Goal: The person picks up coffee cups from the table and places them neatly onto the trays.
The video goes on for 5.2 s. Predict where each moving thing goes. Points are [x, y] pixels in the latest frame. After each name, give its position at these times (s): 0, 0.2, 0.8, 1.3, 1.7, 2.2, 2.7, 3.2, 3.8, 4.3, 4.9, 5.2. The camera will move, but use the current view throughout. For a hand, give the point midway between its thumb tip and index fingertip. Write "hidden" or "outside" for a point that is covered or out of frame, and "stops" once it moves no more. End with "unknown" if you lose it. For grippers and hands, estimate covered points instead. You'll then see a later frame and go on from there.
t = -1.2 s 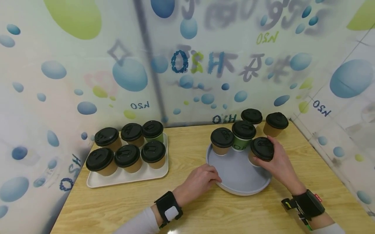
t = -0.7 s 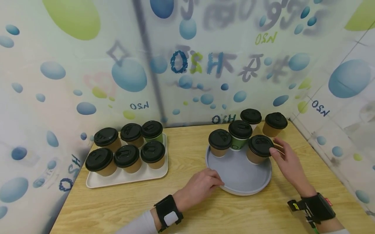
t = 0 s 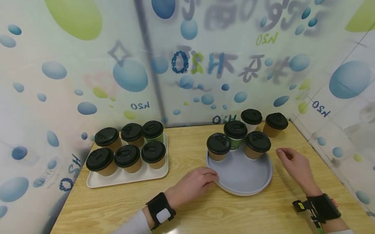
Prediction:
brown paper cup with black lid: [257, 145] [254, 143] [254, 143] [254, 143] [254, 143] [254, 143] [254, 143] [254, 143] [254, 143] [254, 143] [251, 142] [249, 140]
brown paper cup with black lid: [275, 125] [275, 125] [275, 125] [275, 124] [275, 124] [286, 127] [291, 134] [286, 147] [267, 164] [265, 165] [265, 164] [265, 161]
left hand: [213, 182] [206, 171] [206, 173] [206, 174] [207, 175] [207, 175] [206, 175] [206, 175] [206, 175] [206, 176] [208, 178] [209, 181]
right hand: [276, 150] [279, 147] [285, 130] [278, 121] [275, 121] [287, 124] [293, 132] [286, 144] [266, 160] [263, 163] [279, 151] [284, 142]

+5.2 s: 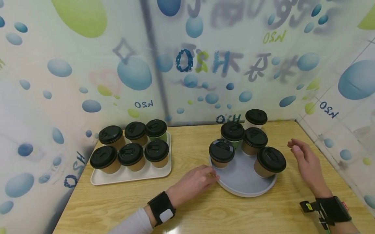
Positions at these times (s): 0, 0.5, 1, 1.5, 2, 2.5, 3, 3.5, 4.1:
white lettered cup with black lid: [255, 120] [255, 120] [255, 120] [255, 120] [255, 120] [256, 120] [278, 118] [283, 120] hidden
left hand: [212, 182] [215, 187] [204, 172] [204, 158] stops
right hand: [290, 144] [290, 139] [292, 135] [278, 120] [258, 115] [254, 117] [279, 112] [286, 114] unknown

